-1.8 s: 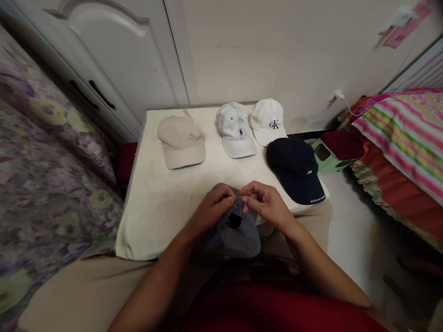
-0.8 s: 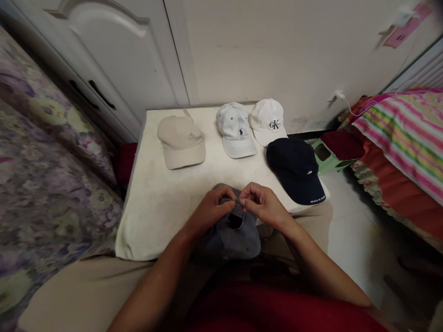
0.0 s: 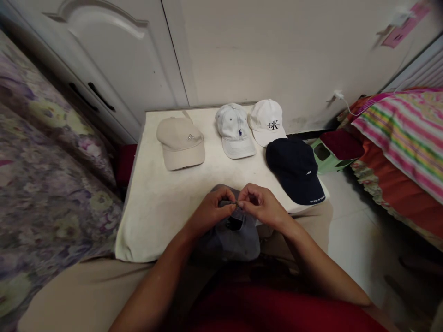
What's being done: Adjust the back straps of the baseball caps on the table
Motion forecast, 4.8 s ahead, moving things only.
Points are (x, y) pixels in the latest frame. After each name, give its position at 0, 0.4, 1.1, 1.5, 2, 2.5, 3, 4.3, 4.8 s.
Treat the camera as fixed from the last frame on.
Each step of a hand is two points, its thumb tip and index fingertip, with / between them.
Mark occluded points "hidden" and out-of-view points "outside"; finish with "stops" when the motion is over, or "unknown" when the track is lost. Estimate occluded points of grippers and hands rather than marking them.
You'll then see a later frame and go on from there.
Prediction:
left hand: (237, 207)/(235, 206) (235, 206)/(235, 205) (238, 207)/(236, 208) (238, 207)/(236, 207) (238, 209)/(237, 208) (238, 209)/(236, 208) (235, 204)/(232, 203) (233, 202)/(229, 199) (232, 201)/(228, 198)
right hand: (239, 205)/(241, 205) (238, 204)/(240, 201) (238, 208)/(240, 203) (240, 209)/(240, 203) (240, 209)/(239, 205) (241, 209)/(240, 204) (238, 205)/(239, 202) (236, 203)/(233, 199) (232, 209)/(230, 195)

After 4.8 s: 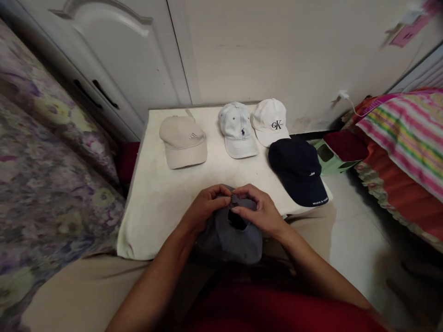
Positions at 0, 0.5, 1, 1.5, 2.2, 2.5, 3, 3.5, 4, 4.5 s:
gray "Always" baseball cap: (234, 232) (239, 236) (244, 241) (243, 243) (242, 246) (243, 246) (247, 245) (246, 247) (245, 245) (249, 245)
left hand: (234, 201)/(231, 198) (237, 200)/(235, 195) (237, 210)/(239, 213) (240, 212)/(235, 215) (238, 213)/(240, 216) (240, 220)/(239, 222) (238, 211)/(240, 228) (242, 221)/(243, 225) (241, 219)/(240, 224) (240, 221)/(239, 225)
right hand: (234, 209)/(233, 194) (240, 207)/(238, 199) (241, 213)/(239, 204) (240, 216)/(237, 209) (244, 221)/(239, 210) (251, 223)/(243, 212) (255, 220)/(250, 212) (251, 237)/(244, 221) (248, 223)/(242, 214) (258, 231)/(254, 227)

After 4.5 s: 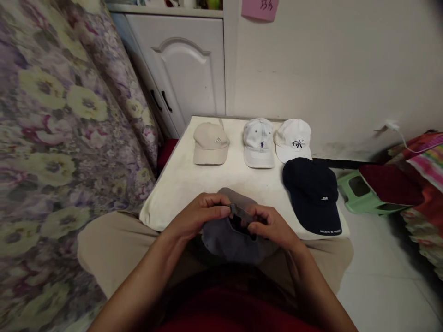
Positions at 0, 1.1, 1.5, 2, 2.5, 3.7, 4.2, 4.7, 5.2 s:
gray "Always" baseball cap: (235, 236) (247, 252) (251, 237) (249, 222) (246, 217) (247, 219) (245, 220) (241, 218) (238, 213)
left hand: (232, 212)/(231, 217) (216, 213)/(225, 212) (208, 211)/(229, 207) (209, 183)/(222, 194) (205, 190)/(217, 191) (214, 187)/(230, 176) (215, 188)/(231, 180) (213, 187)/(232, 178) (210, 180)/(228, 168)

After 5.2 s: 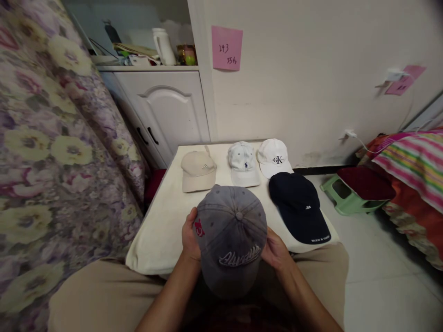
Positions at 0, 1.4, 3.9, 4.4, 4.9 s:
gray "Always" baseball cap: (231, 239) (241, 241) (255, 217) stops
left hand: (200, 210)/(217, 195) (215, 208)/(222, 207) (235, 208)/(235, 202) (234, 206)/(234, 200) (230, 188)/(230, 182)
right hand: (258, 229)/(254, 223) (268, 260)/(259, 245) (278, 249)/(282, 237) (275, 255)/(281, 246) (280, 251)/(278, 262)

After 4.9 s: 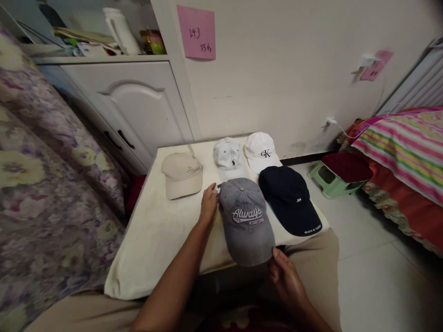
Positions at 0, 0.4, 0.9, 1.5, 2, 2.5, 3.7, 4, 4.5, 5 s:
left hand: (218, 190)/(218, 184) (223, 192)/(225, 190) (222, 191)/(224, 190) (221, 210)/(223, 207) (226, 225)/(226, 214) (243, 187)/(248, 187) (239, 181)/(241, 182) (224, 211)/(225, 201) (236, 237)/(229, 217) (229, 239)/(226, 221)
right hand: (275, 251)/(274, 261) (274, 251)/(274, 255) (274, 252)/(278, 259) (275, 252)/(277, 259) (275, 252)/(277, 256) (275, 251)/(276, 258) (275, 251)/(277, 254) (274, 251)/(271, 246) (277, 250)/(280, 251) (264, 266)/(264, 270)

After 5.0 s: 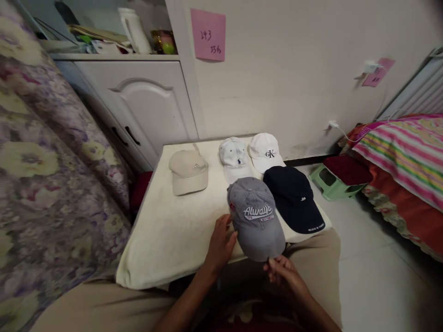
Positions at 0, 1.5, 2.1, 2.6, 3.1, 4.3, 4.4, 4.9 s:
left hand: (235, 233)/(232, 216) (232, 187)/(230, 186) (228, 187)/(230, 188) (229, 189)/(227, 188) (185, 201)/(184, 200) (221, 198)/(221, 192) (224, 195)/(224, 190) (227, 182)/(226, 181)

